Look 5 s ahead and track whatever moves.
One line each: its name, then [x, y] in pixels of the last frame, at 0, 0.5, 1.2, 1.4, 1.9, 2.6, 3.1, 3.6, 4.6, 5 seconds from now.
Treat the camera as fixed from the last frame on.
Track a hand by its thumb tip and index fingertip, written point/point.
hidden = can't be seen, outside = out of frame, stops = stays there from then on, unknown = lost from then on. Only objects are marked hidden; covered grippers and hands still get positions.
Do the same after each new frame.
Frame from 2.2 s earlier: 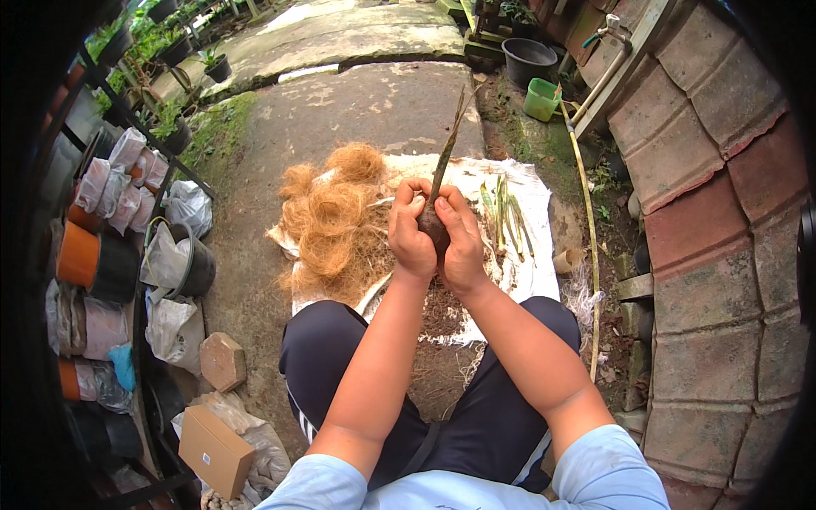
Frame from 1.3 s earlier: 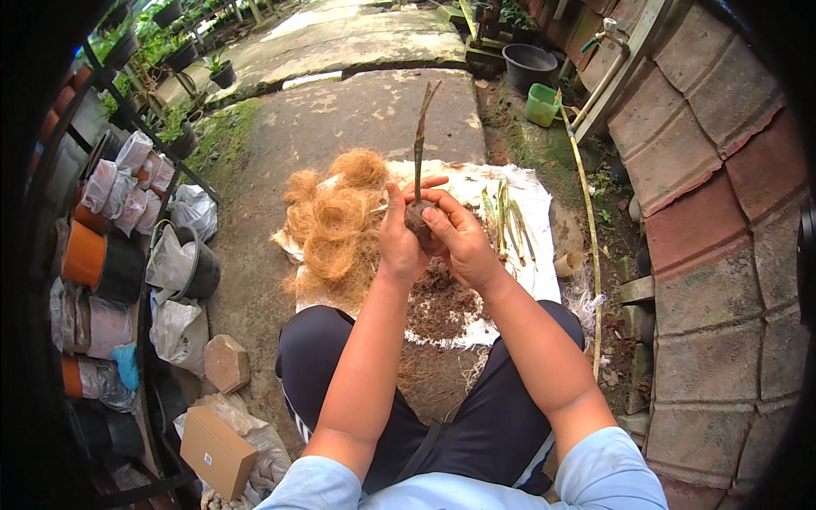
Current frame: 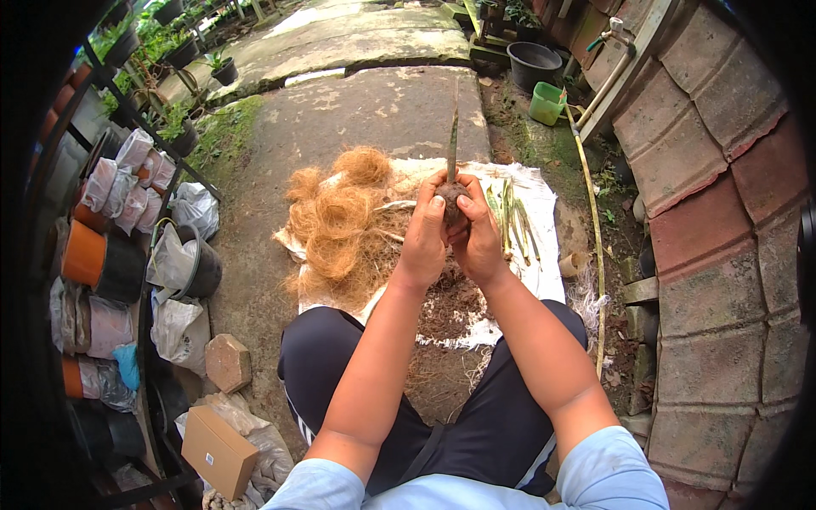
plant cutting with soil ball: [451, 198] [456, 208] [447, 223] [443, 223] [445, 218] [448, 228] [450, 221] [444, 213] [439, 215] [446, 211]
left hand: [437, 199]/[448, 172] [472, 222]/[467, 186] [472, 242]/[467, 214] [478, 251]/[468, 219] [471, 247]/[462, 220] [475, 253]/[467, 219] [472, 238]/[463, 211] [463, 223]/[454, 203] [469, 236]/[459, 207] [470, 229]/[462, 205]
right hand: [463, 196]/[448, 177] [467, 182]/[435, 176] [453, 210]/[429, 203] [464, 207]/[422, 201] [439, 229]/[425, 205] [465, 219]/[413, 205] [452, 214]/[427, 193] [449, 205]/[431, 188] [457, 209]/[426, 192] [443, 213]/[429, 195]

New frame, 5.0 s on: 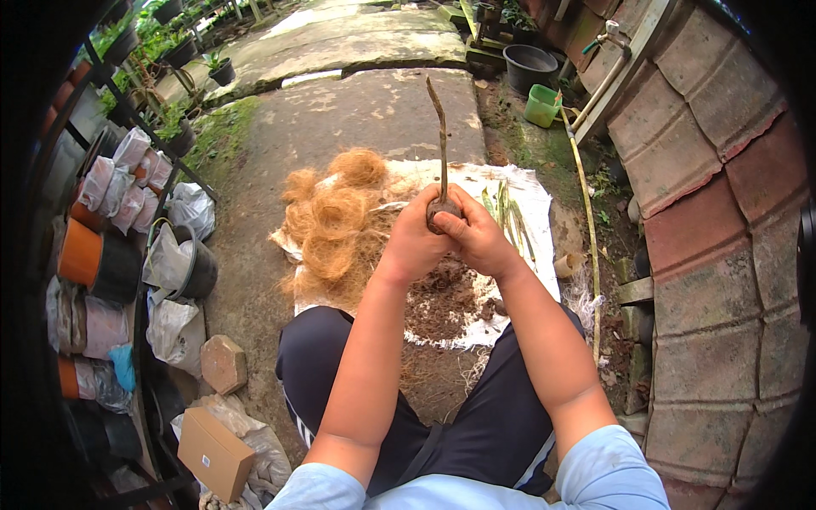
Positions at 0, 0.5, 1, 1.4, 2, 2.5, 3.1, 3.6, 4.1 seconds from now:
left hand: [466, 228]/[458, 205] [463, 219]/[452, 189] [460, 226]/[458, 191] [466, 221]/[455, 190] [467, 233]/[462, 200] [457, 216]/[439, 200] [463, 221]/[452, 193] [459, 229]/[451, 209] [459, 241]/[455, 218]
right hand: [439, 212]/[425, 195] [444, 204]/[426, 186] [448, 203]/[434, 187] [465, 188]/[423, 184] [448, 209]/[428, 187] [439, 199]/[421, 191] [438, 200]/[430, 187] [433, 213]/[426, 201] [457, 199]/[439, 203]

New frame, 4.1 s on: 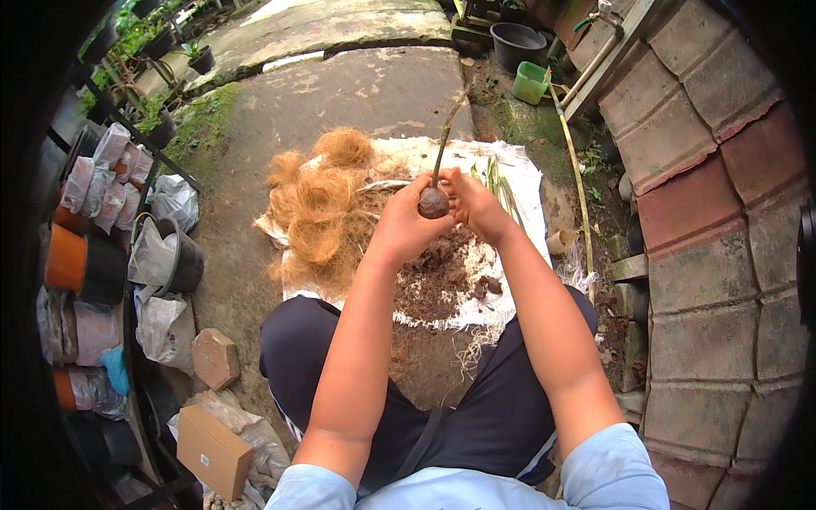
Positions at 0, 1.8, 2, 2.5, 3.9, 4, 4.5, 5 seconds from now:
plant cutting with soil ball: [433, 201] [404, 196] [403, 193] [444, 185] [420, 171] [417, 174] [426, 175] [431, 169]
left hand: [453, 217]/[447, 193] [424, 206]/[416, 188] [414, 195]/[417, 184] [421, 159]/[459, 162] [402, 155]/[423, 157] [398, 158]/[421, 159] [401, 157]/[433, 156] [411, 155]/[429, 141]
right hand: [449, 173]/[429, 178] [458, 199]/[457, 206] [468, 183]/[466, 192] [446, 175]/[447, 182] [441, 196]/[434, 191] [440, 194]/[436, 192] [432, 167]/[423, 160] [429, 168]/[429, 149]

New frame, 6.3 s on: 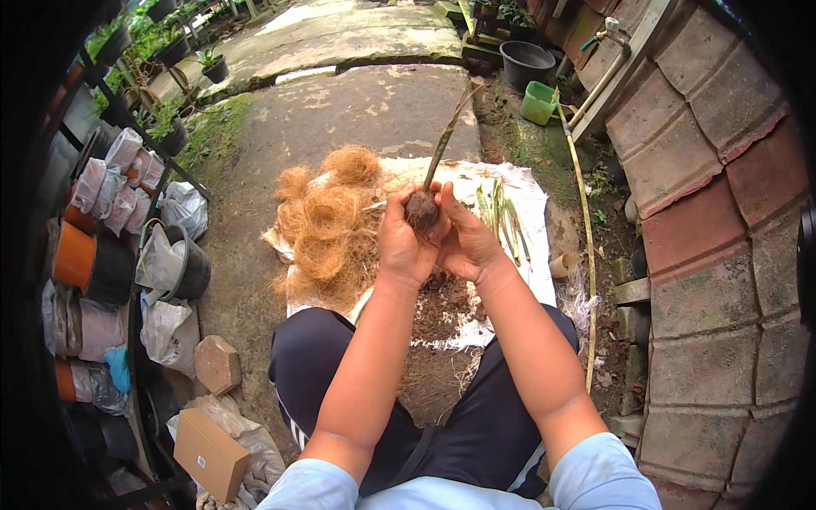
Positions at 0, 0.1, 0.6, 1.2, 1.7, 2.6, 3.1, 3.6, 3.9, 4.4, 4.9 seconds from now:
plant cutting with soil ball: [422, 208] [421, 203] [422, 194] [424, 206] [439, 201] [430, 188] [437, 188] [431, 198] [433, 209] [443, 206] [439, 197]
left hand: [400, 187]/[428, 186] [401, 186]/[426, 185] [396, 182]/[426, 179] [400, 187]/[428, 183] [400, 184]/[443, 183] [401, 182]/[441, 174] [406, 183]/[446, 180] [399, 183]/[440, 175] [407, 184]/[443, 185] stops
right hand: [440, 186]/[419, 190] [434, 188]/[418, 189] [408, 202]/[408, 192] [427, 187]/[413, 186] [424, 196]/[418, 188] [437, 192]/[429, 173] [425, 195]/[428, 176] [447, 182]/[419, 174] [442, 194]/[419, 182] [436, 209]/[421, 180] [423, 208]/[437, 171]

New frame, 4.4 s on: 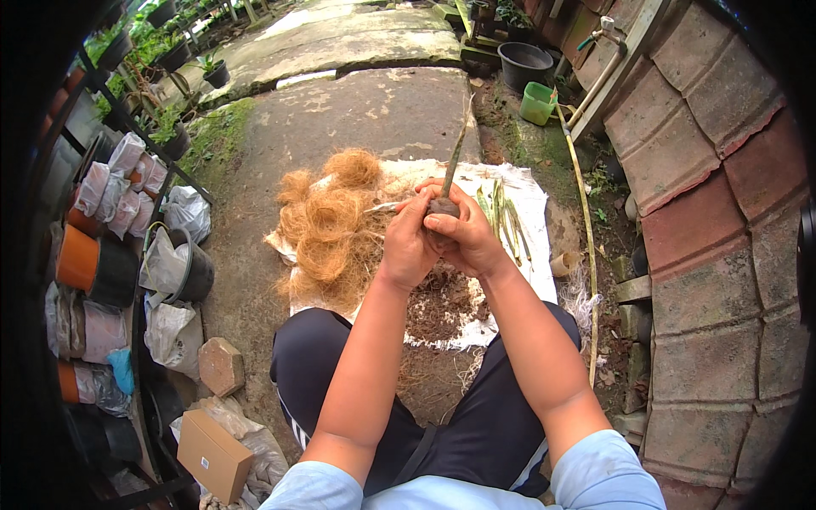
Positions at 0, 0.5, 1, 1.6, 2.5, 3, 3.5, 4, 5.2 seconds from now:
plant cutting with soil ball: [442, 210] [438, 202] [449, 206] [435, 212] [420, 219] [423, 222] [418, 225] [422, 222] [427, 219]
left hand: [413, 191]/[446, 192] [412, 188]/[444, 188] [418, 189]/[447, 190] [414, 190]/[440, 193] [407, 198]/[429, 207] [412, 194]/[435, 209] [400, 202]/[425, 204] [404, 203]/[428, 216] [447, 221]/[445, 215]
right hand: [435, 214]/[420, 185] [423, 213]/[436, 176] [435, 204]/[440, 178] [436, 200]/[430, 170] [414, 214]/[409, 202] [427, 206]/[419, 189] [407, 224]/[404, 203] [412, 229]/[408, 200] [417, 248]/[415, 200]

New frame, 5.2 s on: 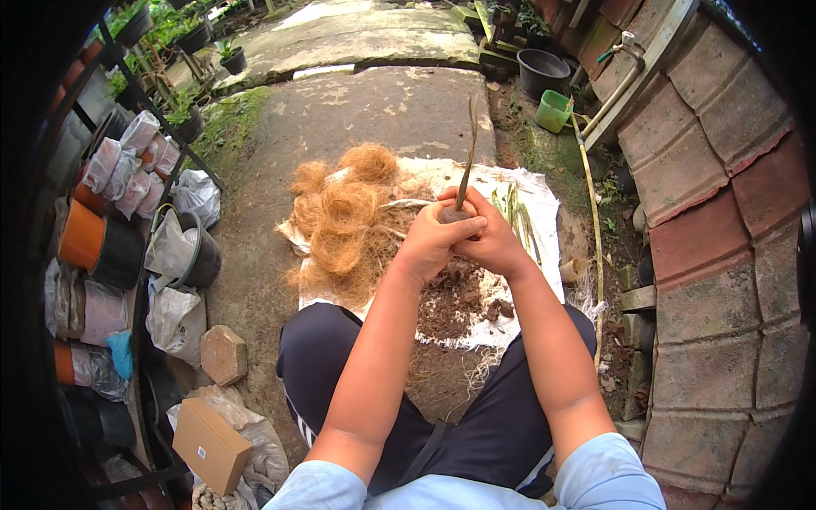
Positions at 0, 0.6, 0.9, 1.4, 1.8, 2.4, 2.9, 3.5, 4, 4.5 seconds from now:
plant cutting with soil ball: [454, 215] [434, 221] [430, 217] [424, 218] [428, 217] [429, 224] [428, 221] [444, 222] [456, 218] [453, 216]
small clump of dark soil: hidden hidden hidden hidden hidden hidden [469, 241] [467, 222] [468, 213] [469, 203]
left hand: [475, 218]/[472, 213] [446, 207]/[442, 207] [445, 210]/[440, 211] [443, 215]/[438, 214] [444, 208]/[443, 213] [446, 222]/[443, 221] [449, 219]/[438, 215] [433, 203]/[448, 202] [437, 198]/[461, 198] [427, 196]/[456, 194]
right hand: [442, 243]/[441, 196] [461, 282]/[477, 271] [460, 297]/[472, 281] [456, 295]/[464, 289] [462, 280]/[466, 286] [441, 248]/[445, 252] [455, 246]/[454, 240] [466, 224]/[464, 226] [475, 205]/[473, 221] [474, 208]/[467, 209]

